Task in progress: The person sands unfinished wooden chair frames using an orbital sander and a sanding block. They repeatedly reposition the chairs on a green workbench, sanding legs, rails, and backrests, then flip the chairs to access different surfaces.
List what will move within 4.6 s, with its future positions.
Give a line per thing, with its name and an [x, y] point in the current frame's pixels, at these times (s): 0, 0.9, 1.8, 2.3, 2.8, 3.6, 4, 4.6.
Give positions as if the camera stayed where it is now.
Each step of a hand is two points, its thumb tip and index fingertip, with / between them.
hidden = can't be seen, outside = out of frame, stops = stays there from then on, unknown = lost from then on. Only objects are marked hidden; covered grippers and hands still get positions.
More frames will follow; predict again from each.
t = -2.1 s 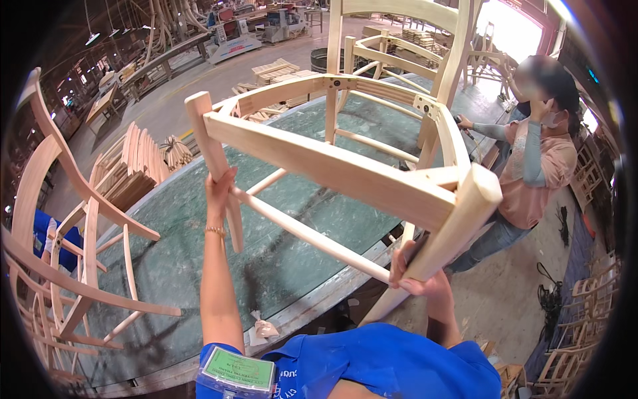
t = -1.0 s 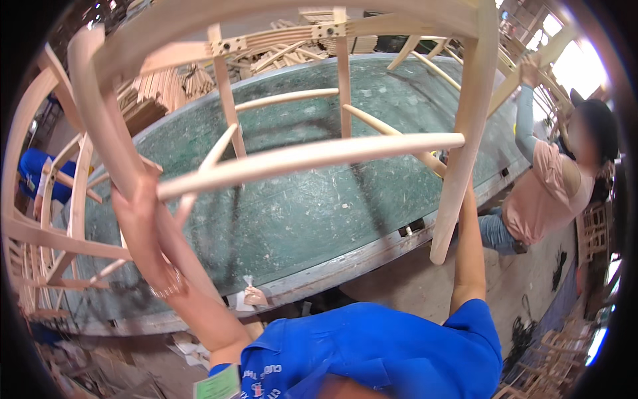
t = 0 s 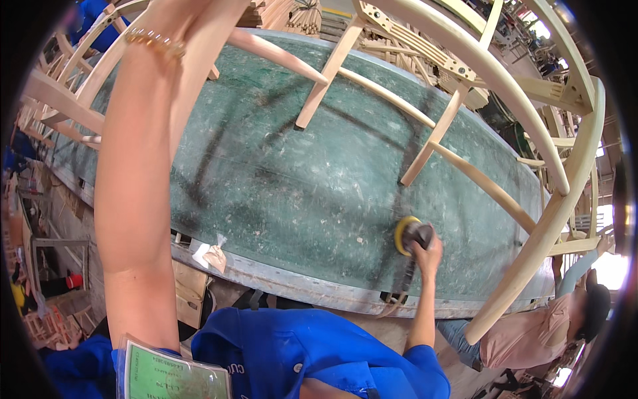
unfinished wooden chair frame: [399, 70] [414, 53] [401, 62] [405, 66] [406, 64] [407, 64] [397, 82] [348, 64]
orbital sander with yellow pad: [413, 236] [356, 74] [313, 110] [343, 105] [314, 102] [350, 102] [337, 189] [399, 287]
folded half-round sandpaper piece: [425, 234] [346, 85] [308, 123] [337, 116] [309, 117] [338, 116] [337, 199] [395, 301]
right hand: [416, 244]/[429, 224] [353, 88]/[347, 64] [313, 128]/[307, 103] [339, 122]/[339, 96] [313, 123]/[308, 97] [345, 119]/[340, 94] [336, 206]/[338, 179] [387, 294]/[409, 290]

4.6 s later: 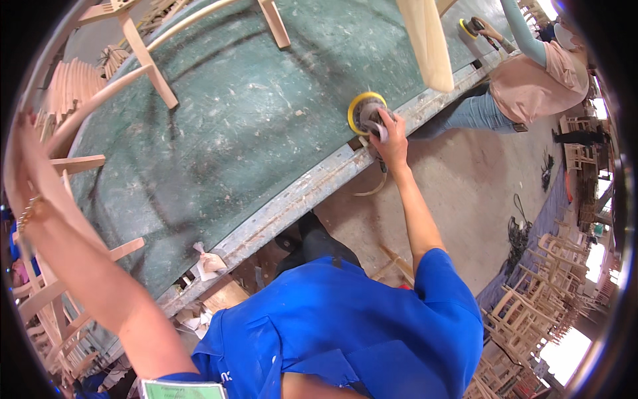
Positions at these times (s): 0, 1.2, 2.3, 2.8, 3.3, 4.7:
unfinished wooden chair frame: [159, 45] [171, 38] [47, 273] [50, 277] [42, 250] [27, 244]
orbital sander with yellow pad: [370, 115] [356, 142] stops
folded half-round sandpaper piece: [383, 130] hidden [207, 228] hidden hidden [117, 94]
right hand: [372, 133]/[381, 108] [413, 98]/[425, 90] [176, 250]/[186, 253] [83, 276]/[75, 256] [45, 192]/[64, 180] [79, 147]/[75, 130]

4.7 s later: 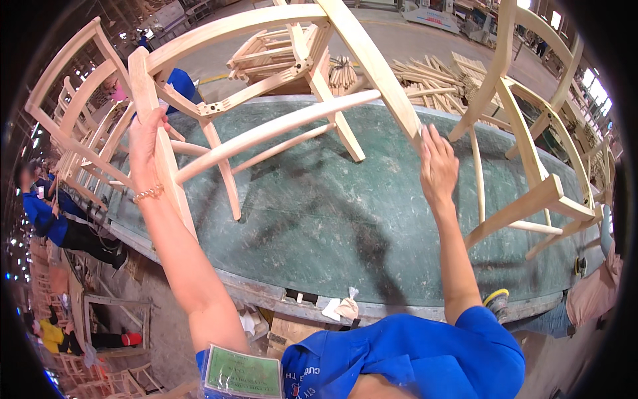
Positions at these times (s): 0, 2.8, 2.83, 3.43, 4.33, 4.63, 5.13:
unfinished wooden chair frame: [264, 90] [276, 143] [282, 144] [284, 94] stops
folded half-round sandpaper piece: [423, 135] [402, 244] stops
small plastic bag of wood filler: [348, 307] [342, 254] [340, 238] [350, 69] [354, 49] stops
left hand: [165, 104]/[161, 105] [167, 115]/[166, 123] [168, 118]/[166, 124] [171, 132]/[163, 134] [169, 132]/[159, 132] [171, 129]/[162, 130] [169, 134]/[159, 134]
right hand: [425, 148]/[425, 130] [336, 255]/[340, 248] [336, 241]/[338, 233] [359, 60]/[350, 59] [361, 34]/[354, 32] [359, 34]/[357, 23] [361, 31]/[356, 24]

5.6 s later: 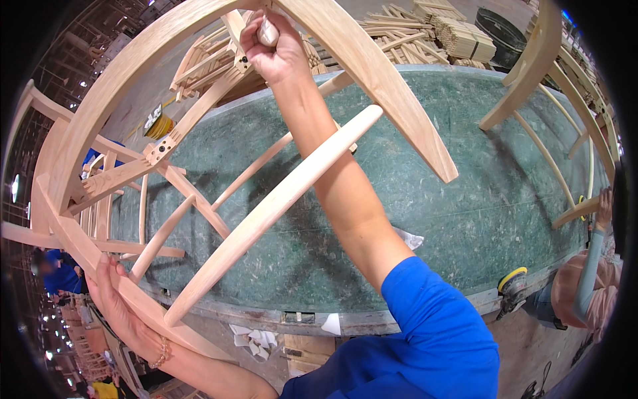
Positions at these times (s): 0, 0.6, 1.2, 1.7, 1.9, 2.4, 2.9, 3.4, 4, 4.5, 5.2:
unfinished wooden chair frame: [217, 120] [216, 121] [219, 119] [218, 120] [220, 116] [215, 116] [219, 112] [221, 121] [225, 116] [226, 118] [231, 116]
small plastic bag of wood filler: [267, 32] [266, 43] [265, 42] [266, 43] [267, 34] [272, 40] [274, 37] [279, 39] [279, 20] [280, 29] [282, 42]
right hand: [270, 8]/[262, 8] [263, 43]/outside [273, 46]/outside [271, 29]/outside [264, 31]/outside [264, 50]/outside [264, 40]/outside [284, 15]/[283, 16] outside [283, 7]/[286, 3] [275, 46]/outside

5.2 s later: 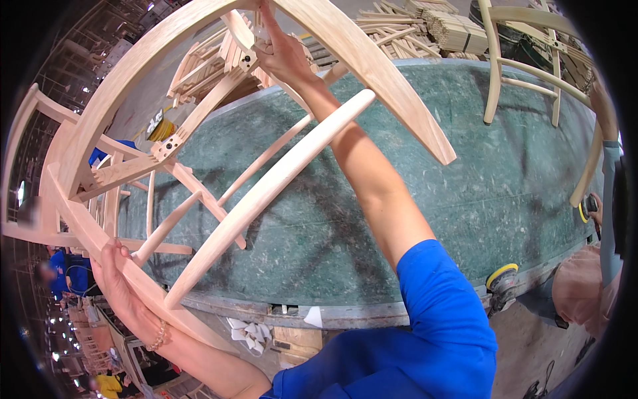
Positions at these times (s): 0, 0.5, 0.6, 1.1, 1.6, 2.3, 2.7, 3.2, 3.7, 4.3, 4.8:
unfinished wooden chair frame: [221, 115] [196, 134] [193, 122] [164, 160] [266, 264] [261, 181] [354, 178] [275, 170] [267, 161] [266, 125] [270, 120]
small plastic bag of wood filler: [263, 45] [276, 73] [311, 135] [372, 250] [380, 295] [372, 311] stops
left hand: [109, 239]/[104, 235] [114, 242]/[109, 241] [123, 224]/[116, 221] [126, 235]/[121, 228] [156, 283]/[146, 277] [231, 341]/[221, 308] [217, 258]/[196, 241] [213, 357]/[196, 319] [162, 299]/[163, 278] [144, 29]/[149, 66] [163, 10]/[159, 14]
right hand: [260, 49]/outside [274, 86]/[285, 53] [300, 146]/[302, 125] [350, 249]/[362, 219] [376, 305]/[380, 290] [328, 365]/[317, 346] [426, 342]/[426, 334] [276, 353]/[276, 331] [435, 208]/[438, 186] [452, 272]/[484, 242] [499, 289]/[526, 274]

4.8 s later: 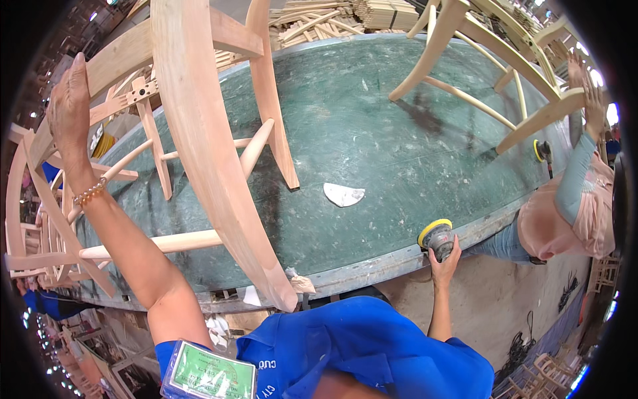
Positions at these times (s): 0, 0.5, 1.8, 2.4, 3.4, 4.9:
unfinished wooden chair frame: [169, 130] [165, 136] [171, 114] [165, 111] [169, 106] [176, 116]
orbital sander with yellow pad: [438, 239] [370, 156] [280, 92] [279, 94] [284, 146] [296, 99]
left hand: [79, 61]/[79, 59] [64, 96]/[66, 70] [74, 68]/[70, 58] [71, 74]/[66, 63] [74, 65]/[64, 59] [66, 77]/[71, 54]
right hand: [432, 248]/[458, 230] [383, 169]/[387, 135] [284, 114]/[261, 110] [283, 114]/[260, 110] [284, 166]/[265, 159] [300, 117]/[279, 102]

